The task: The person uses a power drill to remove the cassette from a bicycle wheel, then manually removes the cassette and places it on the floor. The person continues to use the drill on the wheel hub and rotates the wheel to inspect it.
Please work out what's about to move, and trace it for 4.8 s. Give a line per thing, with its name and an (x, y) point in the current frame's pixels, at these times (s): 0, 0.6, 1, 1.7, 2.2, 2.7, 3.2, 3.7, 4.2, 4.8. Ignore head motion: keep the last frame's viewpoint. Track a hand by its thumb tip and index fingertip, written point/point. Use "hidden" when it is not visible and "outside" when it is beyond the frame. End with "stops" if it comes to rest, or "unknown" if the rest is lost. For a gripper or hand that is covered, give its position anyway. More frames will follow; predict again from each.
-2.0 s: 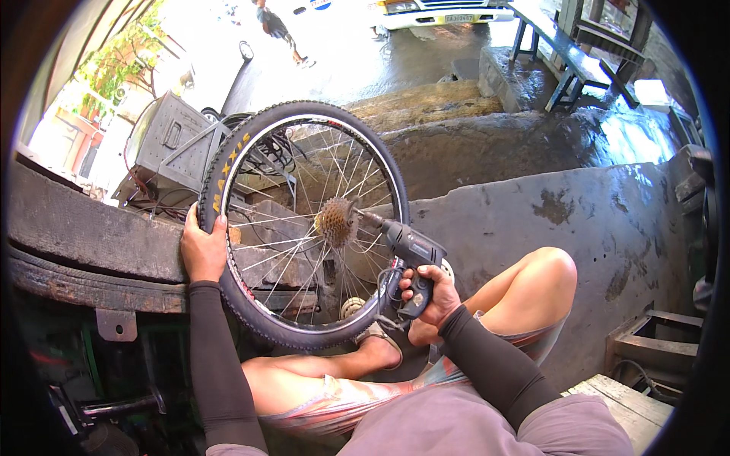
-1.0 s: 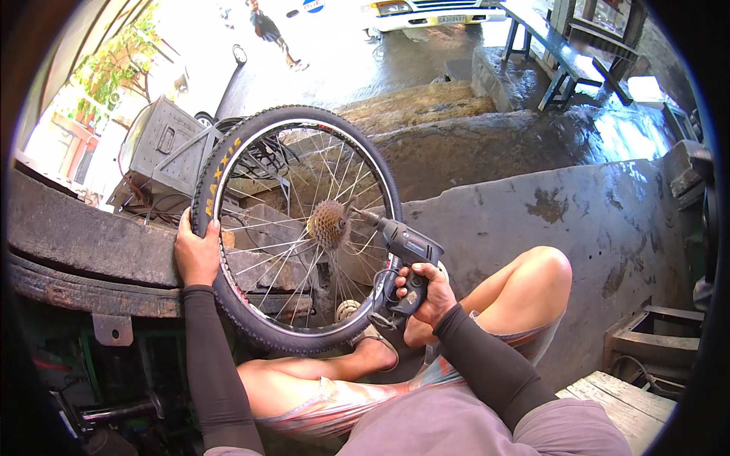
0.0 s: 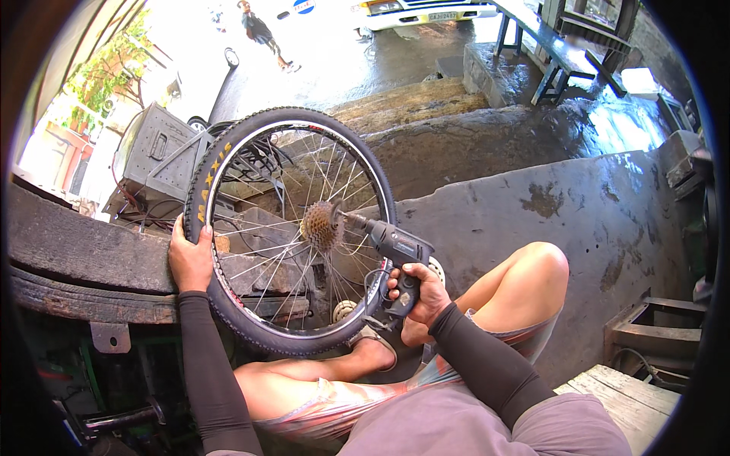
gray corded power drill: (399, 247) (395, 250) (396, 251) (404, 250) (409, 248) (451, 223) (446, 221) (437, 226) (432, 234) (445, 237)
left hand: (205, 227)/(183, 214) (204, 227)/(183, 214) (205, 226)/(184, 214) (205, 227)/(183, 214) (203, 227)/(183, 214) (196, 233)/(175, 221) (192, 234)/(171, 224) (195, 238)/(175, 225) (208, 232)/(183, 217) (209, 233)/(183, 217)
right hand: (406, 266)/(397, 270) (400, 269)/(392, 272) (404, 271)/(395, 275) (406, 268)/(398, 271) (407, 267)/(398, 268) (423, 257)/(424, 244) (421, 261)/(426, 248) (425, 259)/(434, 238) (435, 257)/(450, 228) (439, 258)/(442, 235)

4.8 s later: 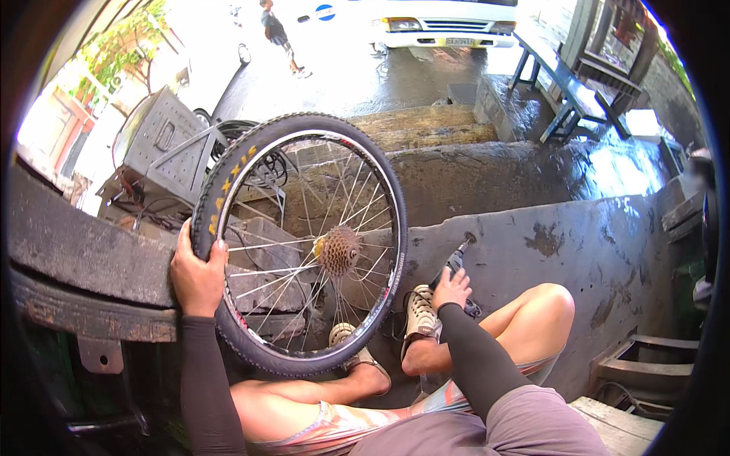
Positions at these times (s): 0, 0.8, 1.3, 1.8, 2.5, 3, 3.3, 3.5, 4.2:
left hand: (216, 243)/(188, 219) (199, 243)/(175, 224) (194, 242)/(170, 225) (196, 241)/(172, 224) (196, 241)/(174, 224) (199, 241)/(176, 224) stops
right hand: (443, 288)/(448, 265) (338, 271)/(352, 236) (337, 272)/(352, 240) (336, 272)/(352, 240) (342, 268)/(354, 241) (346, 264)/(352, 244) stops

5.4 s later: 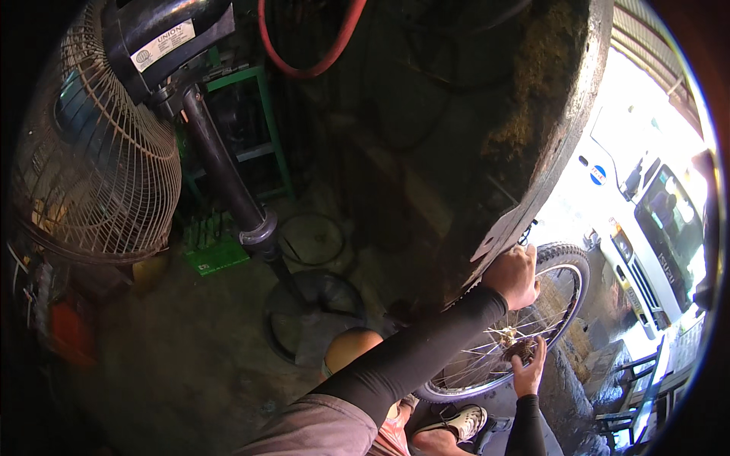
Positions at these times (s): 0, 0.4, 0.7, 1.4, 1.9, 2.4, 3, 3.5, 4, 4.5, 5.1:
bicycle wheel with black Maxxis tire: (508, 325) (509, 327) (511, 329) (508, 326) (514, 324) (517, 324) (520, 326) (522, 327) (528, 328) (522, 329) (501, 317)
rusty sprocket cassette: (521, 352) (519, 354) (518, 353) (515, 352) (510, 356) (517, 349) (511, 351) (513, 351) (509, 348) (500, 341) (496, 336)
left hand: (535, 280)/(527, 255) (536, 282)/(528, 255) (535, 284)/(527, 252) (534, 282)/(525, 251) (529, 278)/(524, 255) (529, 278)/(522, 243) (530, 279)/(524, 244) (531, 279)/(526, 243) (528, 275)/(525, 239) (518, 266)/(521, 233) (498, 245)/(499, 215)
right hand: (519, 358)/(540, 337) (512, 364)/(527, 341) (502, 361)/(535, 336) (497, 360)/(535, 333) (496, 373)/(502, 372) (515, 348)/(518, 344) (512, 361)/(516, 357) (511, 366)/(524, 354) (504, 357)/(519, 352) (486, 370)/(494, 365) (492, 358)/(502, 353)

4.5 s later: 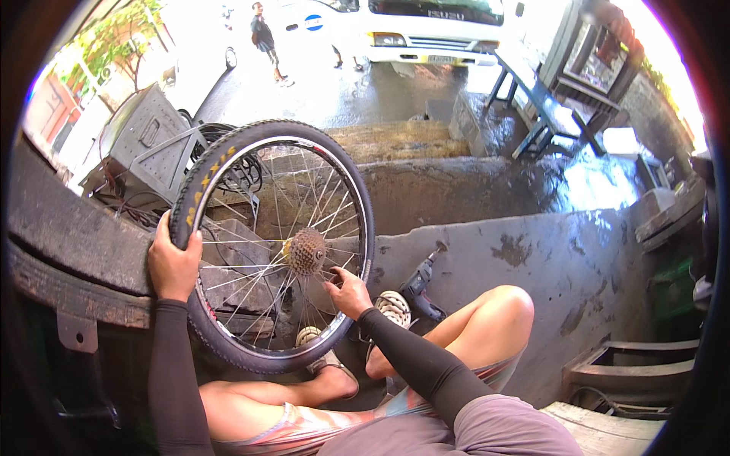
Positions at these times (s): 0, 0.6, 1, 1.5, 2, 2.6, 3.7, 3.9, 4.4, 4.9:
bicycle wheel with black Maxxis tire: (275, 246) (272, 246) (270, 246) (265, 245) (265, 243) (273, 241) (254, 254) (256, 254) (269, 249) (269, 250)
rusty sprocket cassette: (306, 252) (295, 256) (294, 256) (293, 261) (297, 260) (305, 256) stops
left hand: (192, 232)/(169, 210) (173, 237)/(154, 218) (170, 238)/(151, 218) (159, 244)/(140, 225) (158, 249)/(139, 230) (184, 244)/(162, 219) (202, 230)/(173, 210) stops
right hand: (325, 284)/(332, 268) (307, 277)/(318, 259) (306, 275)/(318, 257) (302, 282)/(316, 262) (299, 283)/(323, 253) (303, 270)/(323, 260) (360, 314)/(357, 302) (359, 354)/(354, 336) (359, 358)/(355, 343) (338, 293)/(340, 269)

